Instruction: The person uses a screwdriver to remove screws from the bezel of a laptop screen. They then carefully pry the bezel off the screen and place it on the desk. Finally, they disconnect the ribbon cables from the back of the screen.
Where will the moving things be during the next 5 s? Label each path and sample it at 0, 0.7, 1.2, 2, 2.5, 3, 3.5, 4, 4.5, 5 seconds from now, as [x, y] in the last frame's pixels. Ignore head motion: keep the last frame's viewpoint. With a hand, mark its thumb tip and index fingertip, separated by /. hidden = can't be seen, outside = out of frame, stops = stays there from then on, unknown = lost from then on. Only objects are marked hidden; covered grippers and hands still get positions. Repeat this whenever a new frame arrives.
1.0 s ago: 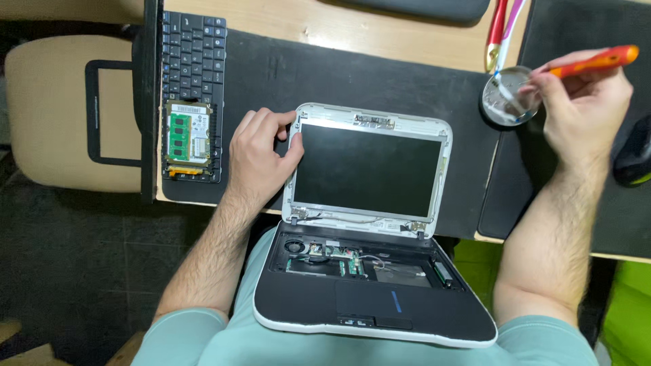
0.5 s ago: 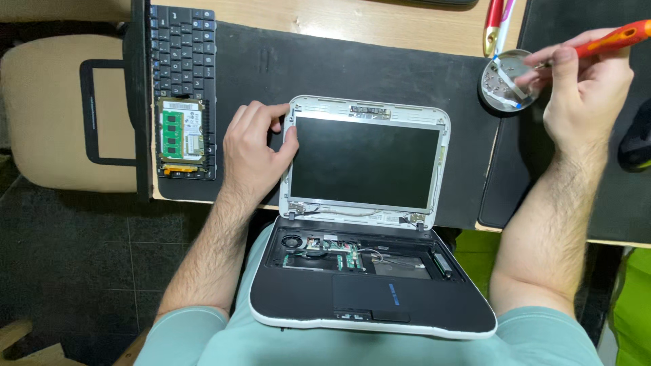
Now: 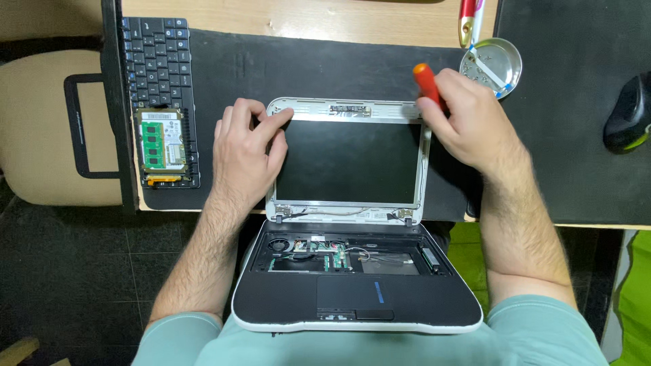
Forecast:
red and orange screwdriver: [428, 86] [448, 107] [455, 126] [497, 239] [489, 247] [481, 240] [450, 196] [415, 184] stops
laptop LCD panel: [348, 162] [348, 164] [349, 168] [350, 233] [352, 241] [354, 248] [349, 250] stops
left hand: [274, 133]/[288, 112] [290, 126]/[288, 121] [299, 123]/[290, 122] [253, 272]/[274, 254] [262, 274]/[290, 250] [371, 224]/[366, 216] [370, 206]/[369, 214] [369, 205]/[358, 210] [364, 212]/[360, 211] [364, 210]/[373, 214]
right hand: [423, 98]/[437, 105] [420, 124]/[438, 111] [420, 145]/[430, 129] [444, 273]/[488, 247] [448, 280]/[485, 249] [458, 291]/[479, 246] [458, 193]/[431, 210] [395, 202]/[420, 158] [391, 207]/[414, 165] [392, 204]/[416, 172]

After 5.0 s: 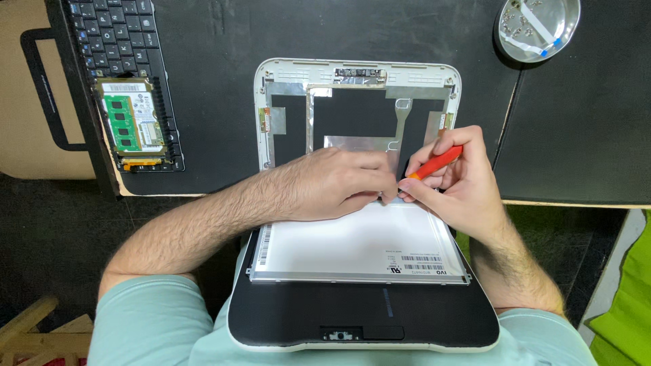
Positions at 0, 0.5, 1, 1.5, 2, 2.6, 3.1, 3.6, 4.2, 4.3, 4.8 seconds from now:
red and orange screwdriver: [430, 166] [431, 167] [430, 167] [432, 168] [432, 168] [430, 169] [425, 168] [418, 170] [435, 159] [463, 145] [488, 121]
left hand: [375, 194]/[385, 200] [369, 200]/[376, 195] [370, 201]/[377, 192] [369, 202]/[377, 192] [369, 202]/[377, 192] [370, 201]/[377, 191] [363, 200]/[375, 191] [362, 200]/[374, 190] [363, 198]/[378, 180] [362, 197]/[378, 171] [269, 201]/[293, 213]
right hand: [406, 185]/[437, 149] [405, 184]/[437, 150] [404, 184]/[437, 152] [405, 183]/[440, 151] [405, 185]/[440, 152] [405, 184]/[441, 154] [398, 184]/[434, 151] [390, 188]/[423, 156] [400, 176]/[445, 132] [425, 160]/[472, 114] [482, 133]/[502, 77]

